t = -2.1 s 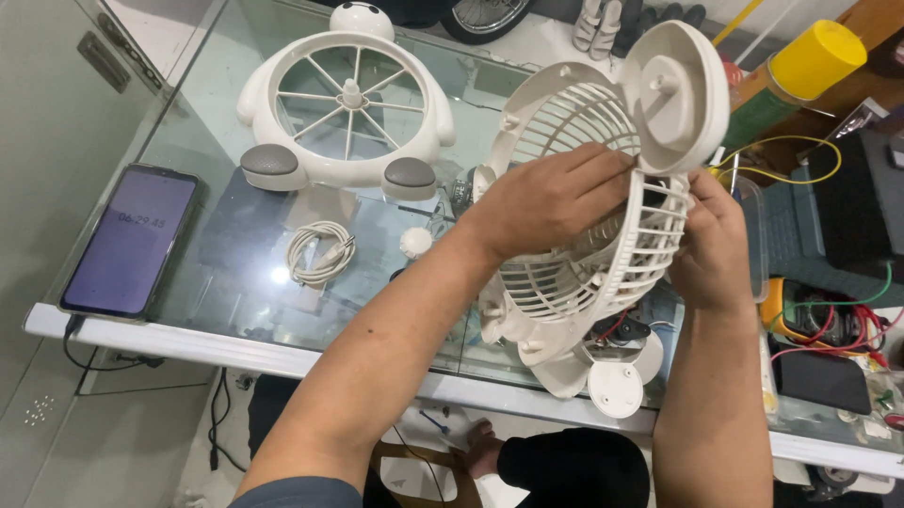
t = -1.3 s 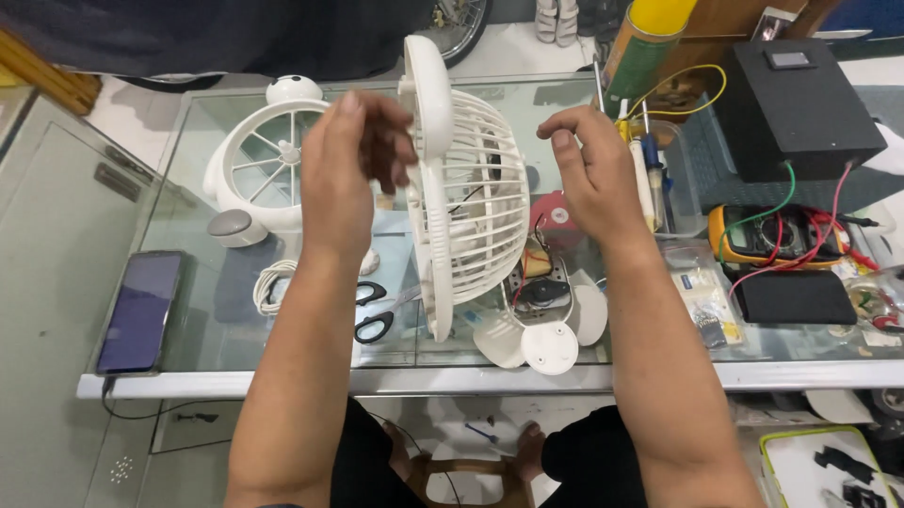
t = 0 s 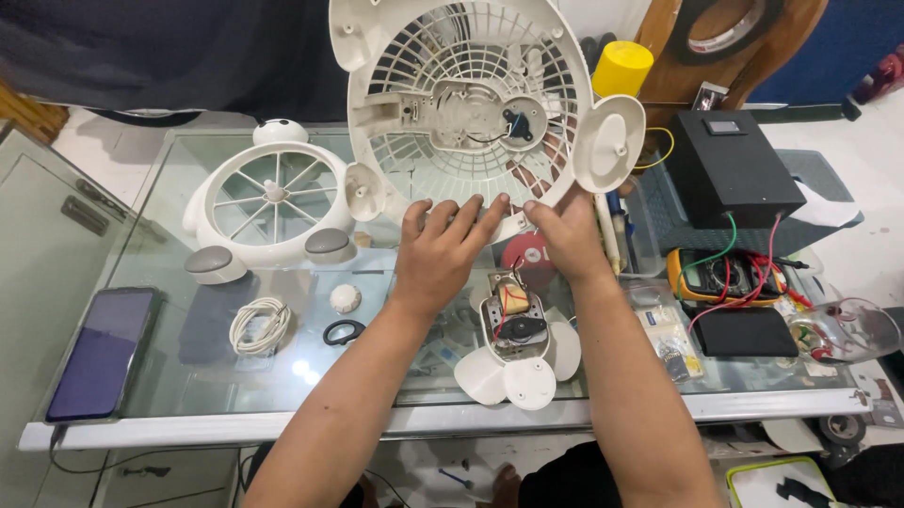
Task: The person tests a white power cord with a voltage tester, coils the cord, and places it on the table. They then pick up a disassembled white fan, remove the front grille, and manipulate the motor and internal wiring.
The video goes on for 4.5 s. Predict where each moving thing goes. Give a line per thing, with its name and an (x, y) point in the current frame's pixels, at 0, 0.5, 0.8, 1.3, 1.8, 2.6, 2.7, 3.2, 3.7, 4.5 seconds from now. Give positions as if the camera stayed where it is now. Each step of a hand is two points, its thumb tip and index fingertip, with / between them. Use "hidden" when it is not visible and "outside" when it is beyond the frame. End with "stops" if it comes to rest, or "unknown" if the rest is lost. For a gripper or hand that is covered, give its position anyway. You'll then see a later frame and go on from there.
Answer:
white rear fan cage housing: (466, 106) (468, 130) (453, 155) (460, 166) (460, 166) (460, 166) (460, 166) (460, 166) (466, 177) (230, 195)
white character-shaped front fan grille: (275, 198) (275, 198) (275, 198) (288, 195) (230, 118) (466, 133) (460, 134) (461, 146) (461, 147) (199, 153)
left hand: (485, 218)/(504, 200) (453, 201)/(482, 185) (437, 219)/(465, 209) (263, 187)/(271, 165) (196, 121)/(200, 108) (449, 111)/(471, 118) (441, 113)/(466, 125) (434, 113)/(469, 63) (405, 155)/(380, 151) (141, 183)/(117, 193)
right hand: (527, 201)/(549, 146) (590, 166)/(550, 153) (517, 188)/(516, 210) (516, 197)/(520, 220) (520, 201)/(519, 210) (540, 222)/(531, 222) (539, 222)/(539, 229) (538, 225)/(532, 231) (534, 229)/(518, 227) (540, 228)/(515, 225)

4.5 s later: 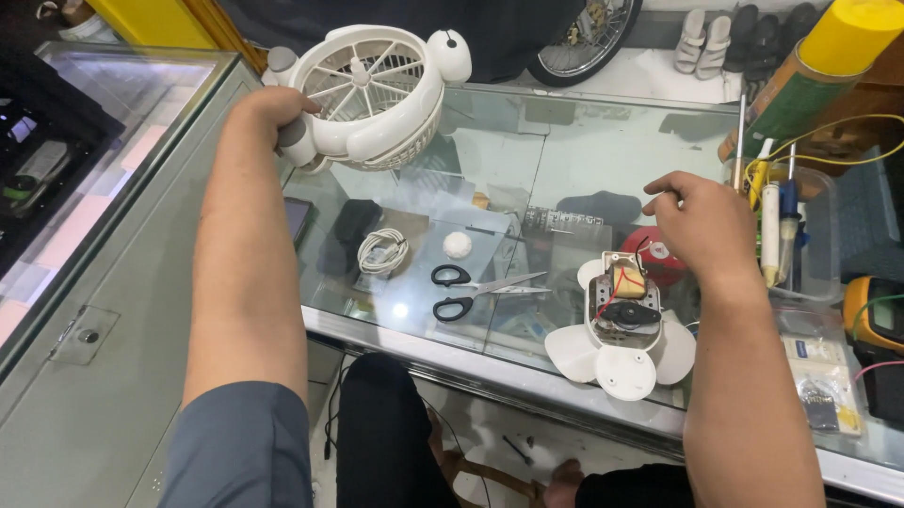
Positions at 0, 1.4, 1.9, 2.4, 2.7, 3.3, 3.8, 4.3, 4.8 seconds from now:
fan motor with white blades and wires: (626, 310) (626, 310) (626, 310) (626, 310) (626, 310) (626, 310) (620, 298) (566, 257) (573, 259)
round white fan blade cap: (456, 244) (456, 244) (456, 244) (456, 244) (465, 244) (432, 225) stops
left hand: (316, 106)/(298, 113) (536, 211)/(549, 207) (489, 232)/(497, 235) (426, 219)/(426, 225) (467, 252)/(464, 233) (637, 360)/(597, 252) (641, 331)/(607, 236) (559, 300)/(554, 200) (539, 289)/(556, 212)
right hand: (675, 203)/(645, 197) (672, 201)/(646, 194) (676, 201)/(642, 196) (671, 201)/(640, 195) (662, 198)/(637, 192) (685, 193)/(653, 186) (688, 190)/(657, 182) (651, 203)/(618, 189) (646, 242)/(609, 253)

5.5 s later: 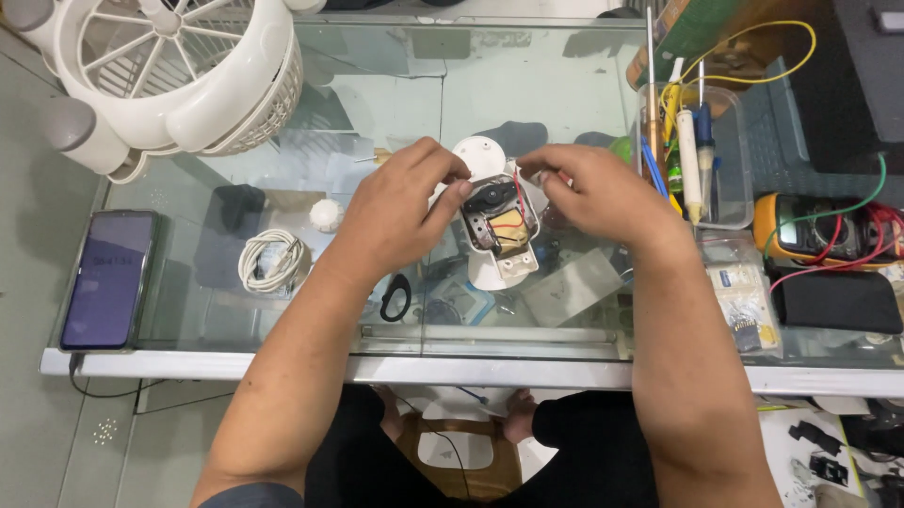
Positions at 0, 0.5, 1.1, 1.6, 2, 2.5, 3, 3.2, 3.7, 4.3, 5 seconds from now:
fan motor with white blades and wires: (497, 219) (497, 225) (495, 223) (494, 225) (493, 217) (493, 202) (503, 199) (503, 196) (504, 202) (500, 202) (509, 216)
left hand: (466, 186)/(462, 180) (467, 223)/(481, 188) (468, 203)/(485, 188) (461, 249)/(478, 181) (462, 245)/(481, 177) (459, 229)/(486, 170) (463, 220)/(502, 165) (486, 227)/(488, 152) (520, 237)/(473, 170) (507, 233)/(470, 156) (472, 211)/(500, 175)
right hand: (545, 177)/(518, 168) (530, 217)/(520, 207) (549, 203)/(517, 195) (558, 211)/(518, 197) (539, 198)/(533, 144) (532, 165)/(514, 166) (545, 144)/(548, 181) (550, 141)/(557, 178) (547, 146)/(557, 182) (549, 149)/(555, 178) (545, 151)/(538, 166)

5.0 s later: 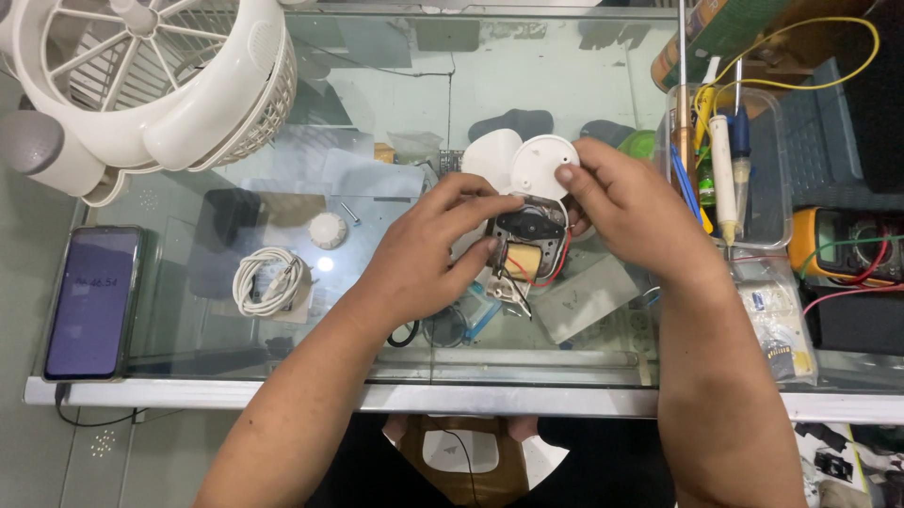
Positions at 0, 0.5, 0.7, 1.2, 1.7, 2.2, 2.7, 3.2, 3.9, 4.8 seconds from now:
fan motor with white blades and wires: (527, 240) (520, 217) (516, 211) (517, 217) (522, 224) (514, 228) (505, 218) (508, 221) stops
left hand: (488, 239)/(520, 201) (486, 216)/(505, 177) (482, 211)/(499, 174) (479, 213)/(500, 174) (517, 224)/(531, 182) (521, 172)/(537, 176) (472, 158)/(476, 162) (496, 174)/(490, 114) (509, 236)/(510, 220) (510, 212)/(508, 220)
right hand: (567, 169)/(558, 184) (568, 163)/(556, 131) (580, 171)/(542, 150) (555, 172)/(543, 169) (578, 209)/(575, 155) (555, 170)/(555, 167) (535, 259)/(529, 235) (519, 224)/(524, 215) (525, 196)/(534, 183) (540, 244)/(544, 229)

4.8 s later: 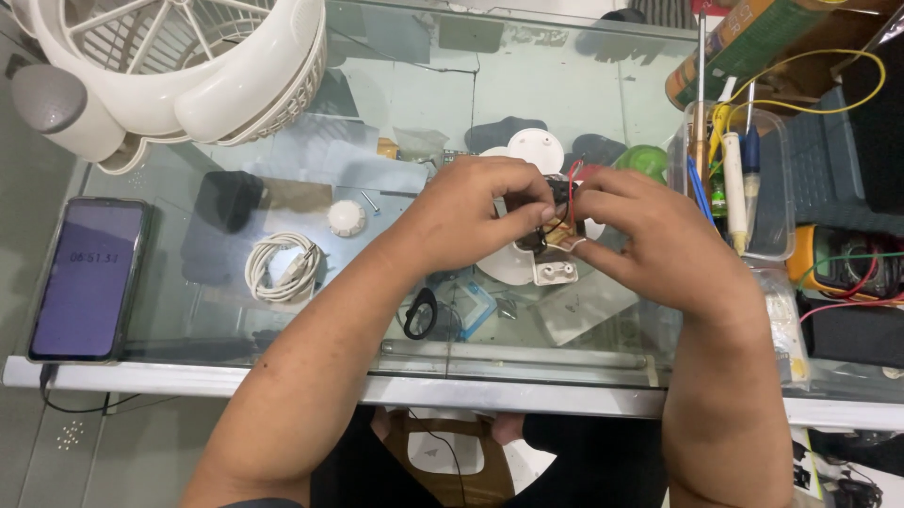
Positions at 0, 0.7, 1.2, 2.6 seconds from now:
left hand: (547, 209)/(544, 217) (530, 186)/(529, 194) (544, 230)/(546, 224) (533, 218)/(535, 217)
right hand: (568, 243)/(572, 229) (572, 245)/(556, 213) (580, 231)/(568, 224) (541, 251)/(557, 210)

